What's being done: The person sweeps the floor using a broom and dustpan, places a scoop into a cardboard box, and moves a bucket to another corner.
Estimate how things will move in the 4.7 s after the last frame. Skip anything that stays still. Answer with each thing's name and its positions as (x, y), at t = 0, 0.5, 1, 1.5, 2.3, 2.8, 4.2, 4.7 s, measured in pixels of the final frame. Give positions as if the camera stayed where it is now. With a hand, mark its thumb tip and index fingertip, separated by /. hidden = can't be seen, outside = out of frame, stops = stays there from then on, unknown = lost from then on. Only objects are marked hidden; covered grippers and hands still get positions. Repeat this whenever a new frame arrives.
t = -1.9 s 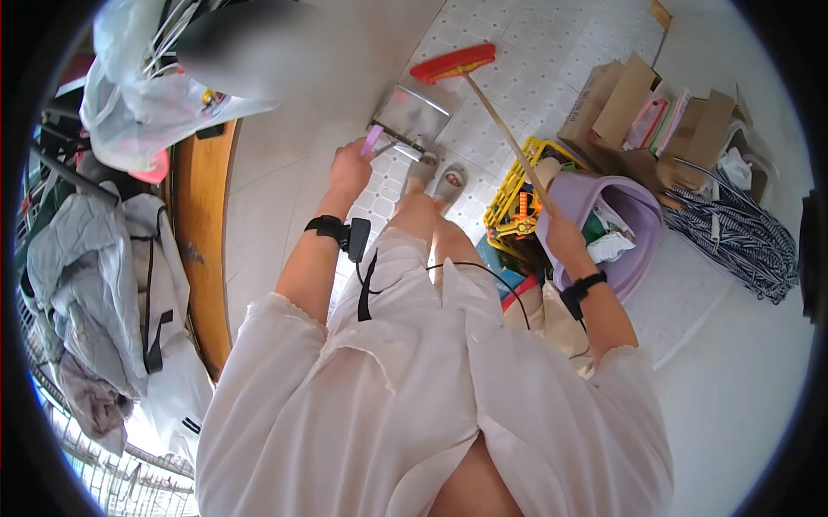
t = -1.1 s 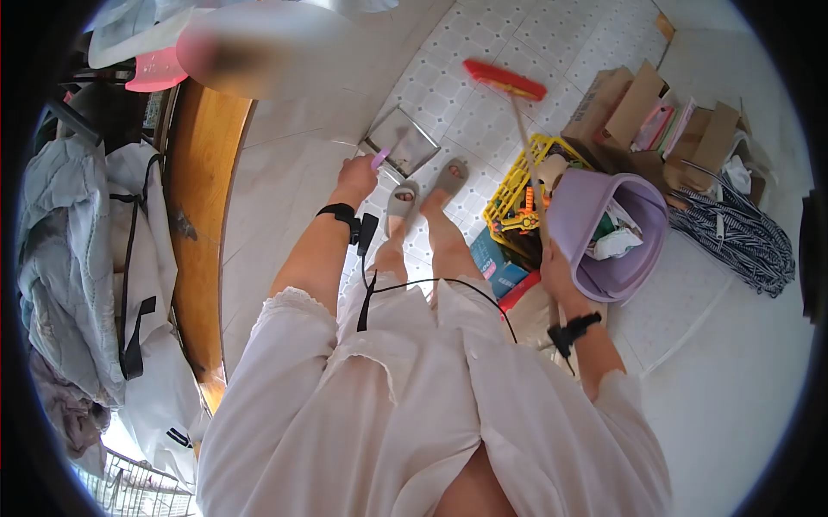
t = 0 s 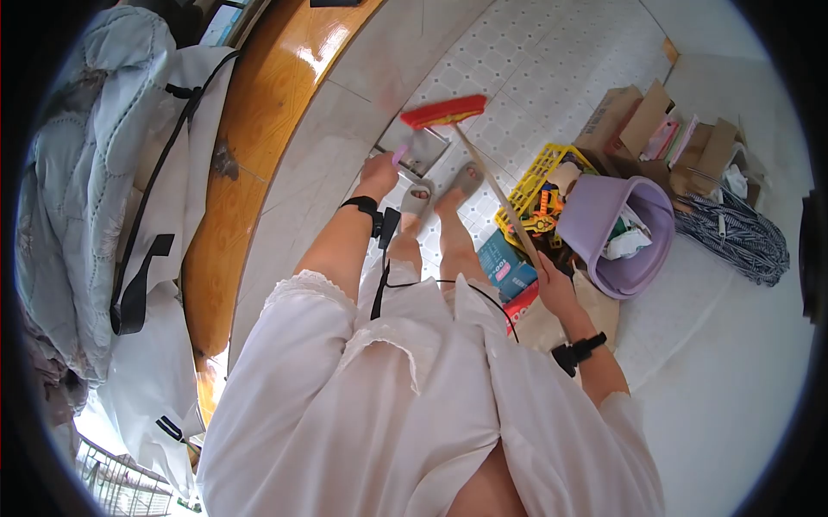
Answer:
red broom with wooden handle: (484, 168) (541, 153) (486, 216) (481, 237) (399, 323) (398, 295) (374, 347) (398, 344)
metal dustpan with purple grip: (414, 146) (408, 162) (381, 228) (360, 277) (344, 287) (328, 292) (322, 299) (327, 302)
left hand: (396, 166)/(392, 159) (380, 197)/(378, 188) (351, 264)/(347, 254) (341, 296)/(336, 287) (324, 295)/(322, 292) (317, 305)/(315, 301) (311, 317)/(309, 312) (316, 320)/(315, 313)
right hand: (545, 271)/(545, 251) (561, 225)/(560, 214) (507, 308)/(511, 292) (512, 312)/(512, 297) (461, 398)/(463, 383) (432, 367)/(438, 353) (428, 418)/(432, 403) (412, 405)/(419, 392)

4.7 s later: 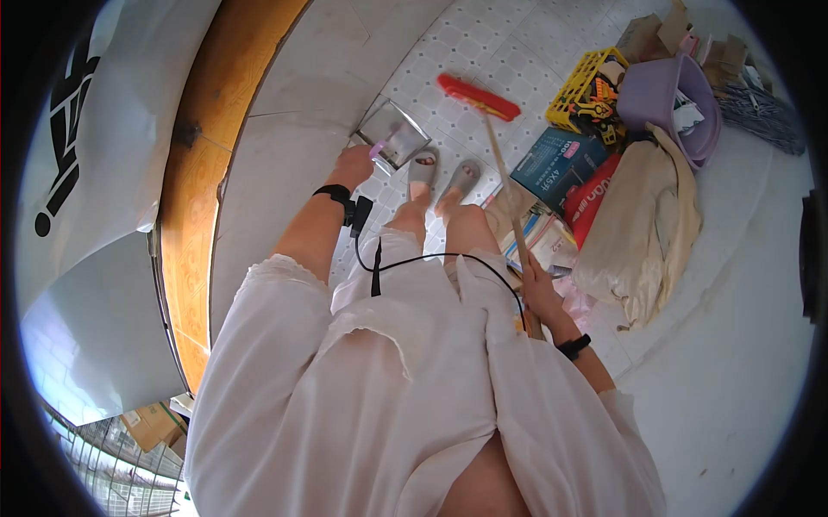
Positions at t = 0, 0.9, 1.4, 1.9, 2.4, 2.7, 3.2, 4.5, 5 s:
red broom with wooden handle: (502, 171) (516, 247) (506, 248) (468, 276) (414, 310) (446, 294) (425, 311) (427, 350) (412, 358)
metal dustpan with purple grip: (391, 136) (404, 187) (399, 223) (393, 217) (390, 215) (400, 224) (388, 224) (384, 258) (351, 286)
left hand: (371, 162)/(369, 155) (359, 213)/(357, 201) (367, 230)/(367, 220) (384, 237)/(388, 231) (391, 239)/(393, 230) (383, 239)/(383, 232) (376, 243)/(380, 238) (348, 268)/(351, 260) (330, 296)/(331, 288)
right hand: (526, 268)/(528, 252) (515, 315)/(515, 302) (496, 308)/(499, 295) (463, 358)/(464, 343) (427, 396)/(422, 381) (434, 359)/(439, 346) (421, 403)/(415, 390) (422, 421)/(422, 407) (419, 412)/(418, 399)

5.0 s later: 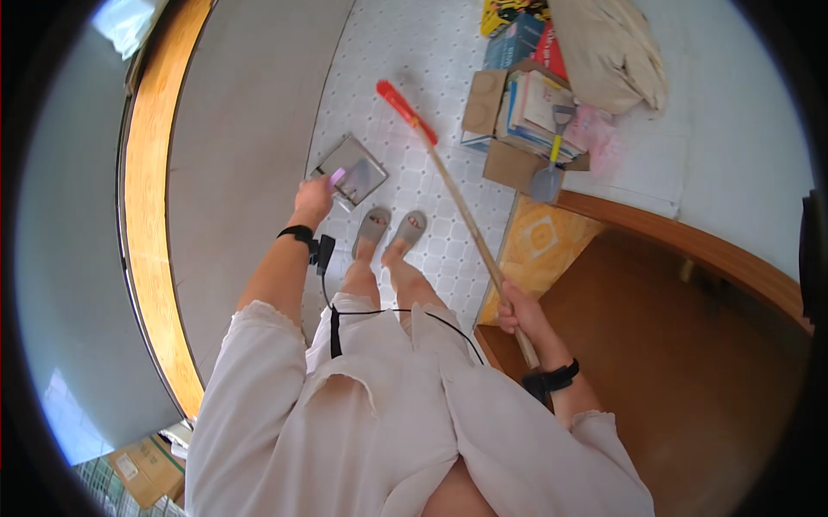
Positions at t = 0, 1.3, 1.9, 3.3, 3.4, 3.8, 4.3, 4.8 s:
red broom with wooden handle: (457, 198) (446, 267) (497, 262) (473, 148) (478, 150) (465, 199) (422, 295) (414, 189)
metal dustpan with purple grip: (351, 171) (373, 185) (377, 187) (350, 216) (353, 223) (363, 260) (362, 292) (353, 317)
left hand: (329, 192)/(328, 184) (351, 207)/(355, 203) (349, 210)/(351, 204) (332, 265)/(323, 256) (338, 273)/(329, 265) (355, 298)/(348, 293) (370, 329)/(363, 324) (369, 346)/(363, 342)
right hand: (506, 284)/(495, 273) (462, 348)/(453, 343) (499, 335)/(493, 329) (496, 210)/(492, 209) (506, 205)/(502, 204) (520, 252)/(512, 245) (521, 322)/(514, 306) (455, 217)/(450, 207)

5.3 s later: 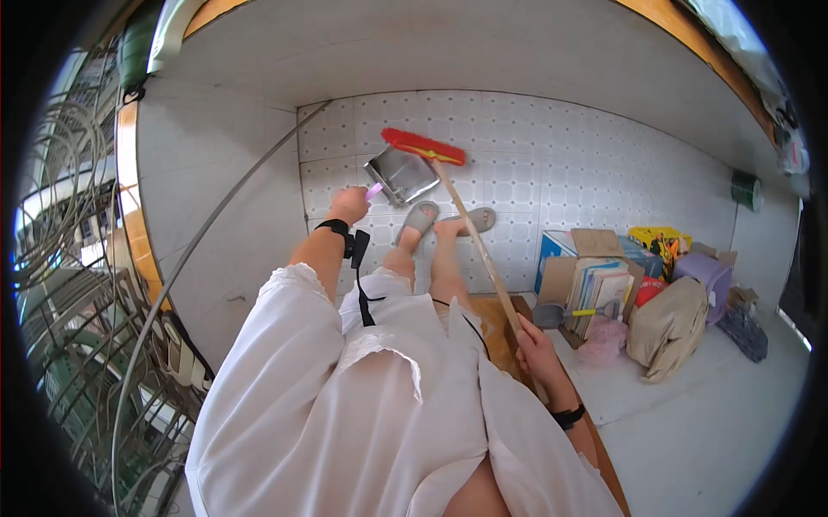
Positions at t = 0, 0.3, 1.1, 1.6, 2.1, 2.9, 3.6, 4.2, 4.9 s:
red broom with wooden handle: (463, 213) (454, 158) (439, 209) (501, 252) (472, 263) (376, 246) (349, 280) (365, 291) (462, 208)
metal dustpan with purple grip: (401, 174) (381, 184) (344, 225) (348, 275) (351, 292) (335, 286) (331, 290) (337, 288) (368, 264)
left hand: (368, 205)/(366, 198) (352, 223)/(349, 217) (327, 258)/(325, 251) (324, 296)/(323, 290) (333, 312)/(333, 308) (338, 317)/(338, 310) (335, 318)/(332, 314) (341, 318)/(338, 313) (346, 305)/(344, 304)
right hand: (521, 334)/(519, 317) (495, 260)/(497, 244) (498, 302)/(503, 278) (514, 304)/(514, 291) (492, 313)/(491, 302) (428, 289)/(431, 269) (435, 329)/(434, 304) (441, 336)/(437, 308) (525, 267)/(522, 248)

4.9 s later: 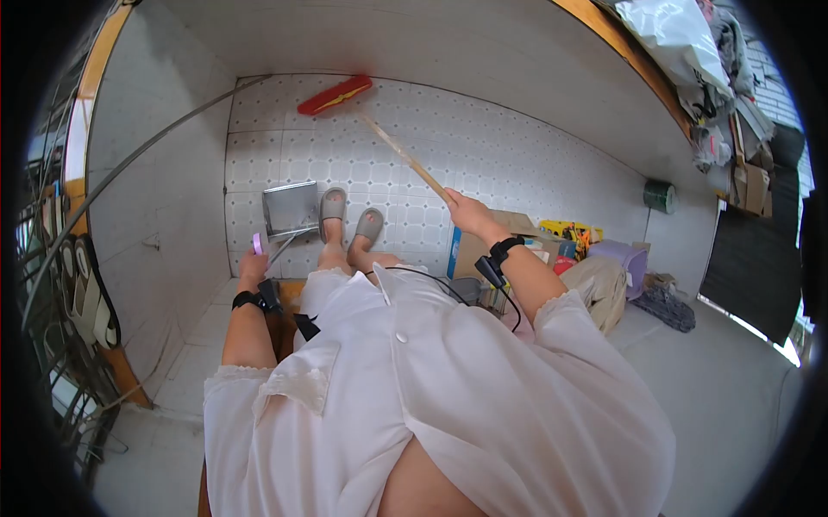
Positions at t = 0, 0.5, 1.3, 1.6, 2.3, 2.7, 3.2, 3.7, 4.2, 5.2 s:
red broom with wooden handle: (393, 145) (450, 213) (451, 227) (450, 221) (486, 153) (459, 152) (394, 118) (350, 116) (314, 180) (287, 195)
metal dustpan with purple grip: (291, 209) (304, 205) (325, 176) (322, 168) (307, 173) (297, 183) (281, 185) (256, 189) (255, 198) (253, 203)
left hand: (265, 253)/(263, 253) (275, 221)/(269, 224) (291, 184)/(287, 188) (294, 177)/(289, 181) (285, 184)/(279, 189) (281, 186)/(280, 193) (264, 206)/(263, 208) (256, 218)/(250, 216) (255, 223)/(251, 220) (260, 227)/(256, 224)
right hand: (451, 201)/(447, 186) (490, 308)/(491, 297) (474, 320)/(472, 311) (473, 315)/(475, 305) (506, 221)/(503, 204) (478, 222)/(475, 194) (470, 185)/(464, 163) (380, 173)/(388, 153) (394, 219)/(393, 204) (383, 213)/(376, 206)

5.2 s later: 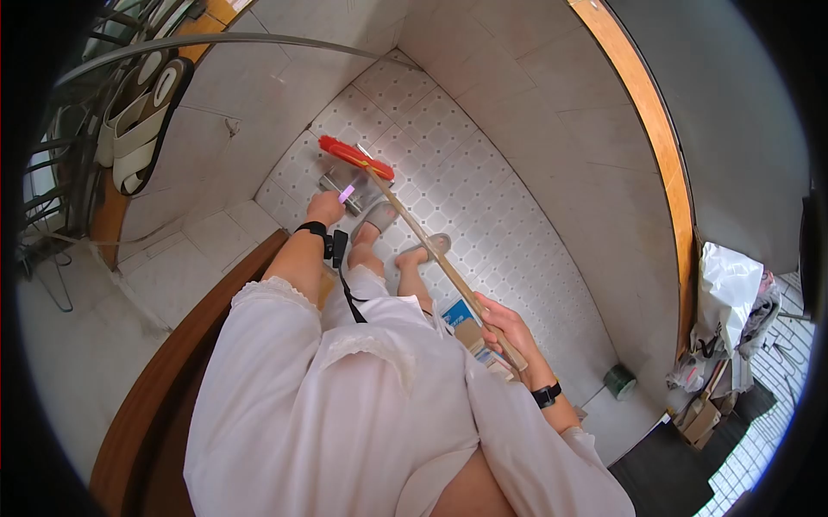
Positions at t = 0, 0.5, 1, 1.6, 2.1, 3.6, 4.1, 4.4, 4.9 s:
red broom with wooden handle: (417, 229) (485, 212) (512, 215) (374, 162) (341, 182) (316, 238) (320, 181) (343, 169) (313, 205)
metal dustpan with purple grip: (352, 181) (347, 190) (331, 221) (312, 234) (298, 232) (309, 262) (303, 256) (300, 245) (302, 236)
left hand: (342, 206)/(338, 199) (328, 218)/(322, 213) (315, 242)/(309, 242) (305, 254)/(304, 257) (308, 257)/(305, 259) (330, 289)/(329, 290) (320, 285)/(319, 283) (317, 276)/(316, 273) (315, 272)/(315, 268)
right hand: (487, 313)/(477, 296) (505, 273)/(508, 253) (514, 255)/(518, 249) (445, 206)/(435, 178) (408, 193)/(405, 176) (376, 220)/(368, 211) (395, 167)/(395, 158) (414, 170)/(413, 163) (405, 169)/(404, 176)

